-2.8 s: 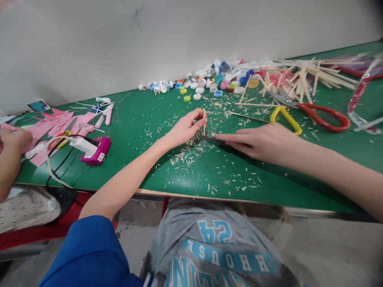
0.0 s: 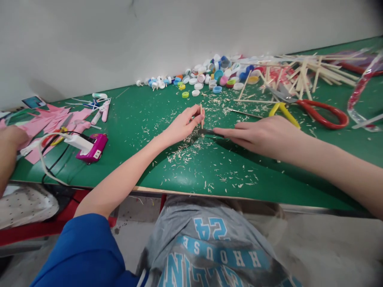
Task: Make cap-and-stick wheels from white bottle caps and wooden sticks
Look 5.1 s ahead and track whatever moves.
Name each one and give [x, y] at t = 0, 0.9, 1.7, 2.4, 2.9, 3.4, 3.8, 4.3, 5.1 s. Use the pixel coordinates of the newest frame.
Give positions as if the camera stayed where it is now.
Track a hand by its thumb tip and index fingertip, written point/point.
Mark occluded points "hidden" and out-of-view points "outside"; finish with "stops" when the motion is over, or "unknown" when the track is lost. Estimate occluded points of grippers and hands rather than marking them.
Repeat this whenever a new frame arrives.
short wooden stick: [202, 120] [200, 122] [199, 120] [198, 121] [199, 121] [199, 123] [196, 127] stops
dark metal knife: [211, 132] [213, 128] [209, 135] [212, 129] [211, 134] [209, 134] [208, 133] [206, 134] [205, 138]
left hand: [209, 114]/[201, 122] [207, 114]/[201, 122] [202, 113]/[201, 123] [200, 114]/[200, 122] [201, 114]/[201, 122] [200, 109]/[199, 122] [203, 107]/[201, 127] stops

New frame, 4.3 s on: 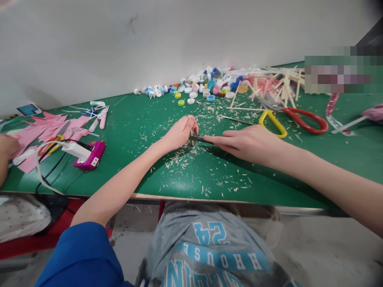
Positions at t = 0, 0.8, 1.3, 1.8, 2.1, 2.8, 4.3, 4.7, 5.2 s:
left hand: [196, 114]/[195, 131] [198, 114]/[195, 133] [198, 114]/[194, 131] [200, 115]/[195, 133] [199, 115]/[196, 132] [200, 116]/[201, 127] [196, 116]/[197, 129] stops

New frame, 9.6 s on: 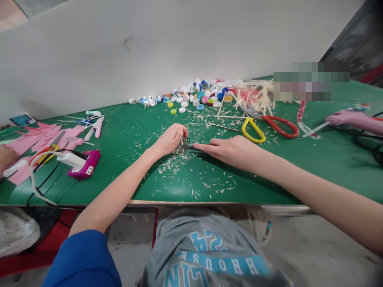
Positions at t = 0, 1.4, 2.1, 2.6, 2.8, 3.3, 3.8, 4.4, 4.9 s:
right hand: [209, 151]/[194, 145] [196, 149]/[187, 137] [204, 146]/[187, 140] [192, 148]/[187, 141] [192, 150]/[188, 143] [197, 149]/[186, 141] [194, 151]/[188, 144] [196, 150]/[189, 142] [195, 151]/[189, 145]

